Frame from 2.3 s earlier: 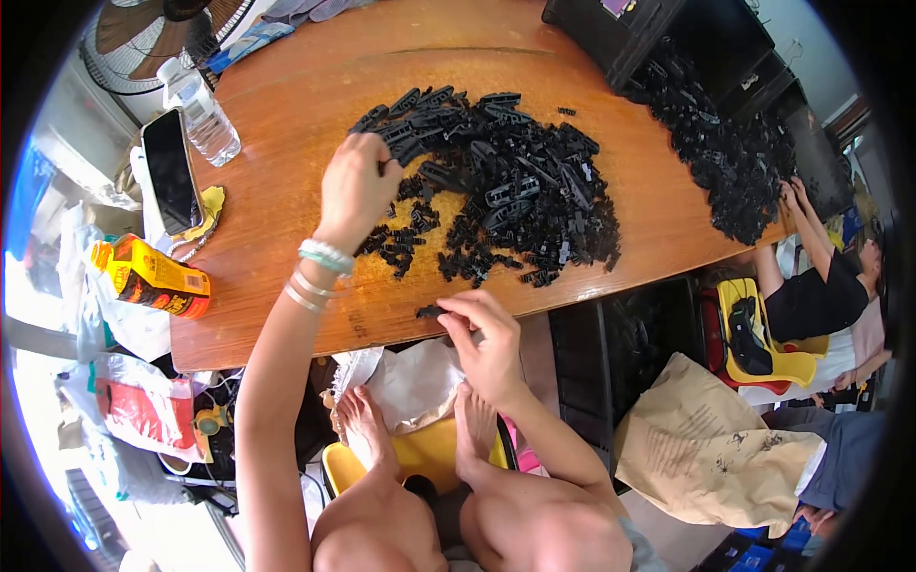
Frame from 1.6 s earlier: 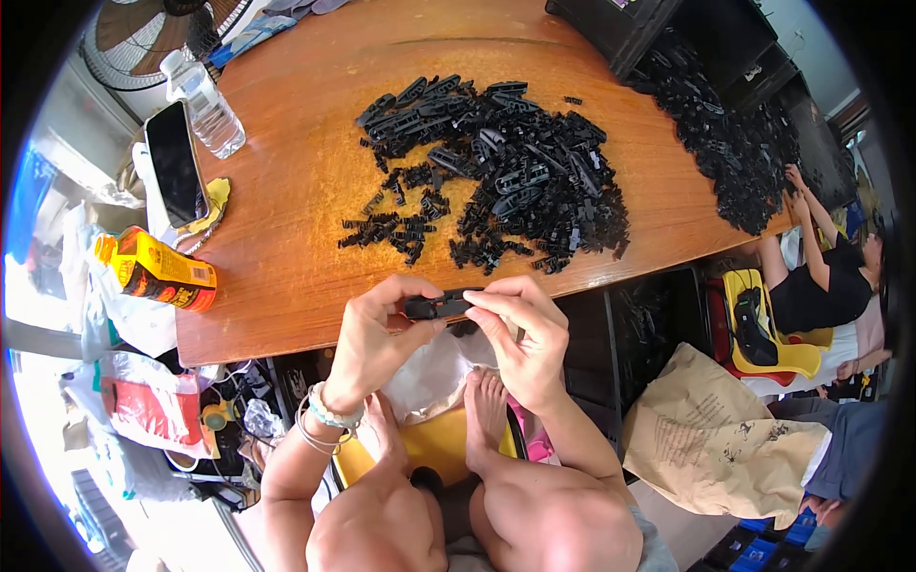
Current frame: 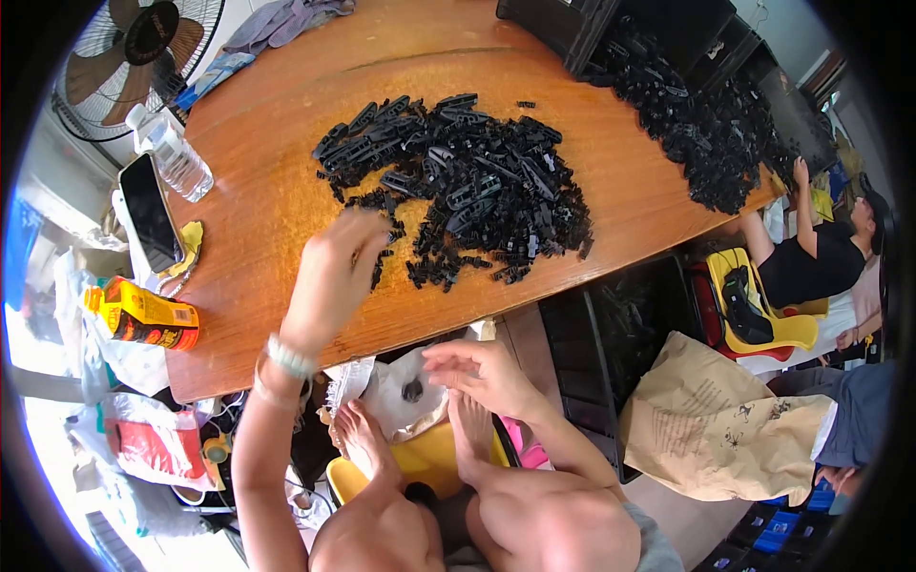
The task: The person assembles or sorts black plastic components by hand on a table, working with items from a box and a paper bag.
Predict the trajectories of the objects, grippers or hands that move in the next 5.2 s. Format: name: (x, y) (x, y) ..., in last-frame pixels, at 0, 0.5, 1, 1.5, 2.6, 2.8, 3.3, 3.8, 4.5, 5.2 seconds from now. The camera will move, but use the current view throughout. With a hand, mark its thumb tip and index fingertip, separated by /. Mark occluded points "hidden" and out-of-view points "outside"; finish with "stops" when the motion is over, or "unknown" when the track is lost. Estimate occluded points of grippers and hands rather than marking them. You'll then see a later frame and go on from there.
long black plastic housing: (405, 184) (402, 212) (387, 249) (369, 239) (409, 325) (399, 327) (394, 319) (407, 328) hidden hidden
small black plastic insert: hidden hidden hidden (431, 261) (417, 317) (412, 322) (408, 315) (416, 324) hidden hidden
left hand: (382, 240)/(383, 227) (388, 222)/(391, 195) (375, 265)/(385, 237) (359, 232)/(365, 213) (407, 337)/(392, 290) (408, 341)/(390, 307) (398, 329)/(382, 308) (405, 338)/(392, 321) (310, 221)/(296, 218) (409, 130)/(405, 114)
right hand: (431, 374)/(426, 361) (432, 253)/(435, 231) (403, 249)/(403, 237) (441, 247)/(435, 230) (430, 308)/(430, 304) (424, 316)/(428, 313) (423, 319)/(430, 301) (426, 335)/(426, 314) (452, 368)/(449, 351) (444, 104)/(455, 94)

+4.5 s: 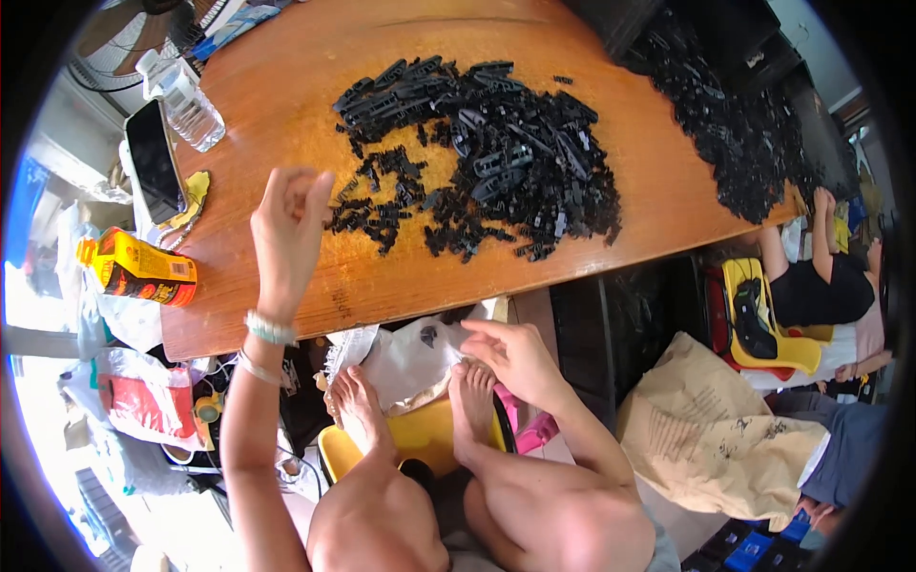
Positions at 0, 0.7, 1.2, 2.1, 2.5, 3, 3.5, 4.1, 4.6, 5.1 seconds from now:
pile of black plastic parts: (487, 152) (483, 172) (453, 186) (465, 166) stops
long black plastic housing: hidden hidden hidden (311, 122) (292, 120) (261, 180) (355, 211) (385, 276) (394, 292) hidden
small black plastic insert: hidden hidden hidden hidden hidden hidden (461, 193) (404, 270) (408, 288) hidden
left hand: (331, 179)/(317, 175) (444, 97)/(440, 80) (360, 133)/(367, 116) (304, 128)/(303, 101) (272, 121)/(284, 103) (260, 190)/(263, 165) (348, 225)/(345, 203) (401, 286)/(385, 259) (392, 298)/(392, 280) (316, 201)/(312, 195)
right hand: (466, 348)/(464, 329) (483, 74)/(494, 66) (411, 98)/(412, 90) (418, 187)/(424, 190) (420, 186)/(428, 186) (403, 182)/(413, 180) (468, 205)/(472, 188) (421, 269)/(421, 254) (420, 299)/(418, 275) (429, 205)/(429, 198)

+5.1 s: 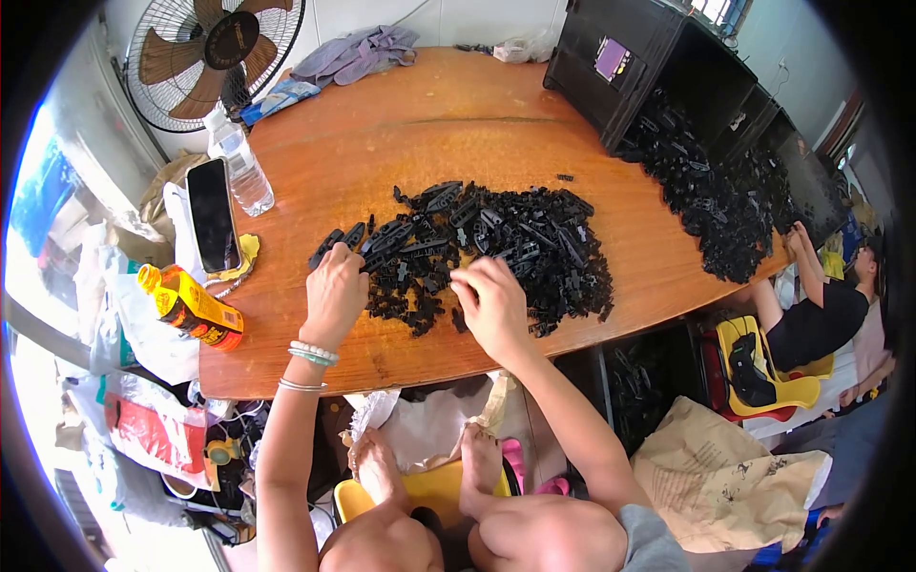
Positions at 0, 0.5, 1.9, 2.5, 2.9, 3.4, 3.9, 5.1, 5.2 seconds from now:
long black plastic housing: (358, 260) (394, 303) (422, 391) hidden hidden hidden hidden hidden hidden
long black plastic housing: hidden (345, 266) (345, 266) (344, 269) (393, 316) (428, 335) (420, 334) hidden hidden
small black plastic insert: hidden hidden hidden hidden (431, 301) (441, 328) (434, 331) hidden hidden
left hand: (360, 274)/(356, 268) (374, 298)/(388, 301) (385, 318)/(384, 309) (342, 285)/(332, 275) (396, 329)/(384, 308) (429, 342)/(412, 311) (428, 346)/(414, 326) (321, 250)/(312, 242) (319, 252)/(312, 246)
right hand: (457, 285)/(458, 279) (456, 291)/(452, 279) (443, 378)/(437, 368) (420, 269)/(422, 266) (441, 311)/(438, 297) (454, 326)/(450, 320) (448, 332)/(449, 319) (454, 301)/(454, 295) (451, 292)/(451, 286)

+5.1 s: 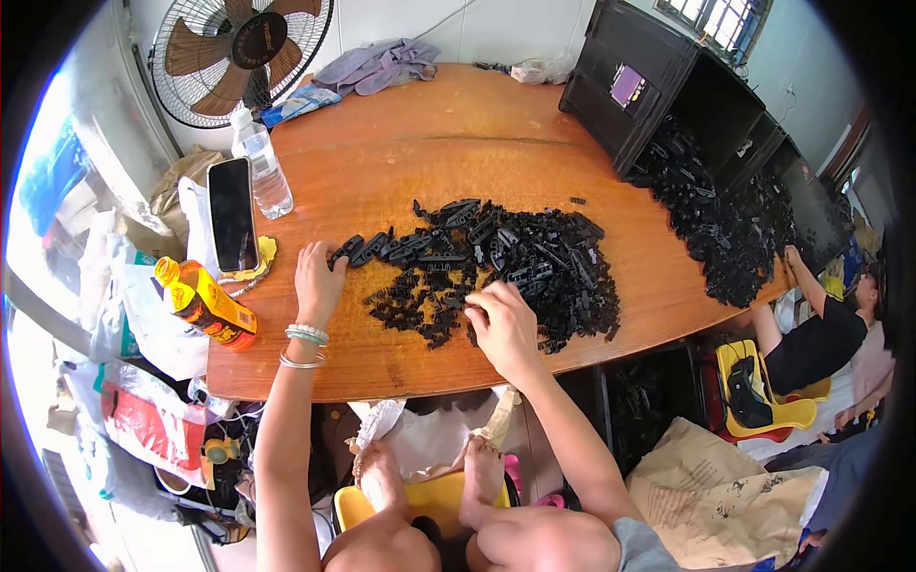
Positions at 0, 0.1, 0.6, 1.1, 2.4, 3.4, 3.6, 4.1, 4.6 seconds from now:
long black plastic housing: (345, 252) (344, 251) (398, 301) (400, 310) (442, 347) (439, 427) hidden hidden hidden
left hand: (340, 257)/(332, 248) (339, 258)/(331, 252) (392, 316)/(386, 299) (401, 327)/(390, 311) (444, 357)/(435, 331) (347, 264)/(347, 254) (342, 280)/(335, 278) (264, 525)/(268, 529) outside
right hand: (470, 315)/(470, 309) (467, 306)/(468, 300) (445, 306)/(455, 295) (450, 305)/(448, 296) (464, 340)/(461, 332) (467, 407)/(465, 400) (464, 393)/(459, 389) (463, 411)/(456, 409) (431, 426)/(426, 423)

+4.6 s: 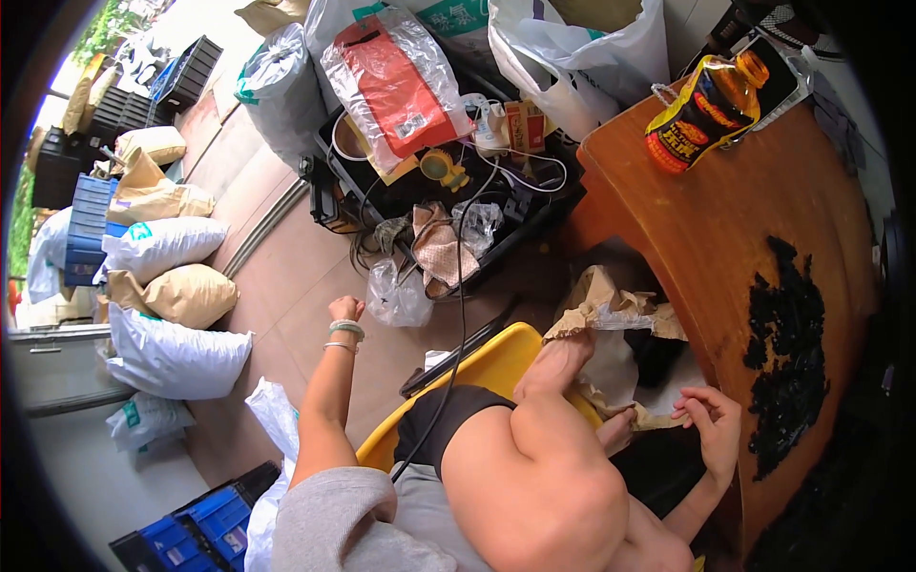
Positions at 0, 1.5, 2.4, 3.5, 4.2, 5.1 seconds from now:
long black plastic housing: hidden (781, 264) (772, 403) hidden hidden hidden
long black plastic housing: hidden hidden (818, 315) (818, 315) (805, 302) (783, 406)
small black plastic insert: hidden hidden hidden hidden (787, 379) (774, 406)
left hand: (368, 299)/(368, 296) (782, 256)/(781, 246) (761, 394)/(771, 377) (773, 364)/(772, 353) (792, 294)/(796, 283) (766, 402)/(774, 387)
right hand: (690, 403)/(685, 394) (761, 315)/(763, 316) (771, 409)/(779, 399) (724, 417)/(724, 404) (782, 384)/(785, 386) (774, 414)/(780, 419)

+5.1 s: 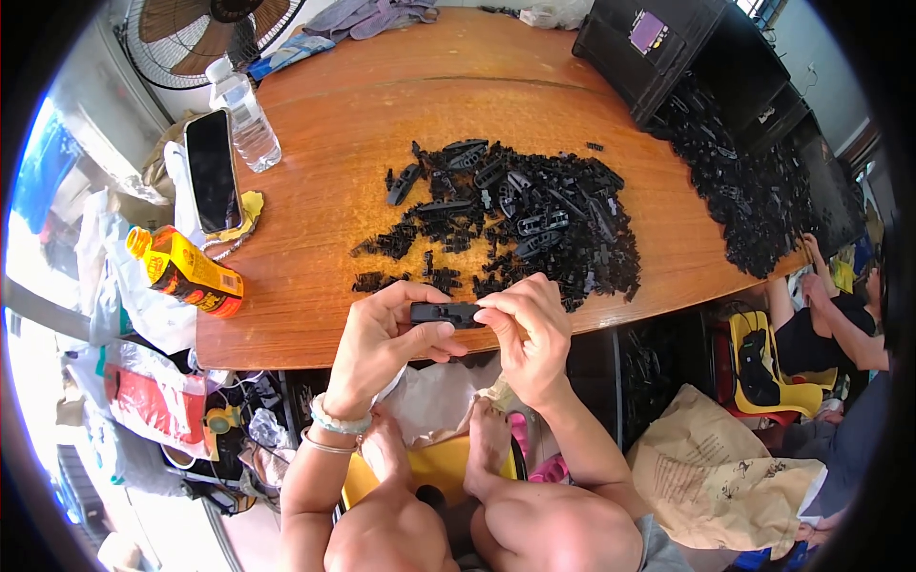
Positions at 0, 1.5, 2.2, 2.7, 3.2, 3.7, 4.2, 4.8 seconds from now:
long black plastic housing: (404, 183) (405, 177) (409, 257) (429, 285) (431, 298) (471, 373) hidden hidden
small black plastic insert: hidden hidden (484, 244) (452, 280) (446, 296) hidden hidden hidden
long black plastic housing: (442, 207) (442, 207) (442, 207) (442, 207) (442, 207) (442, 207) (450, 205) (430, 238)
left hand: (446, 326)/(444, 300) (399, 179)/(380, 176) (405, 267)/(398, 247) (427, 299)/(421, 271) (442, 305)/(439, 285) (445, 242)/(438, 231) (453, 214)/(430, 198) (433, 251)/(418, 230)
right hand: (475, 310)/(485, 303) (493, 283)/(493, 279) (490, 248)/(490, 240) (471, 286)/(474, 278) (463, 305)/(460, 295) (486, 359)/(480, 360) (507, 275)/(501, 268) (492, 267)/(488, 257)

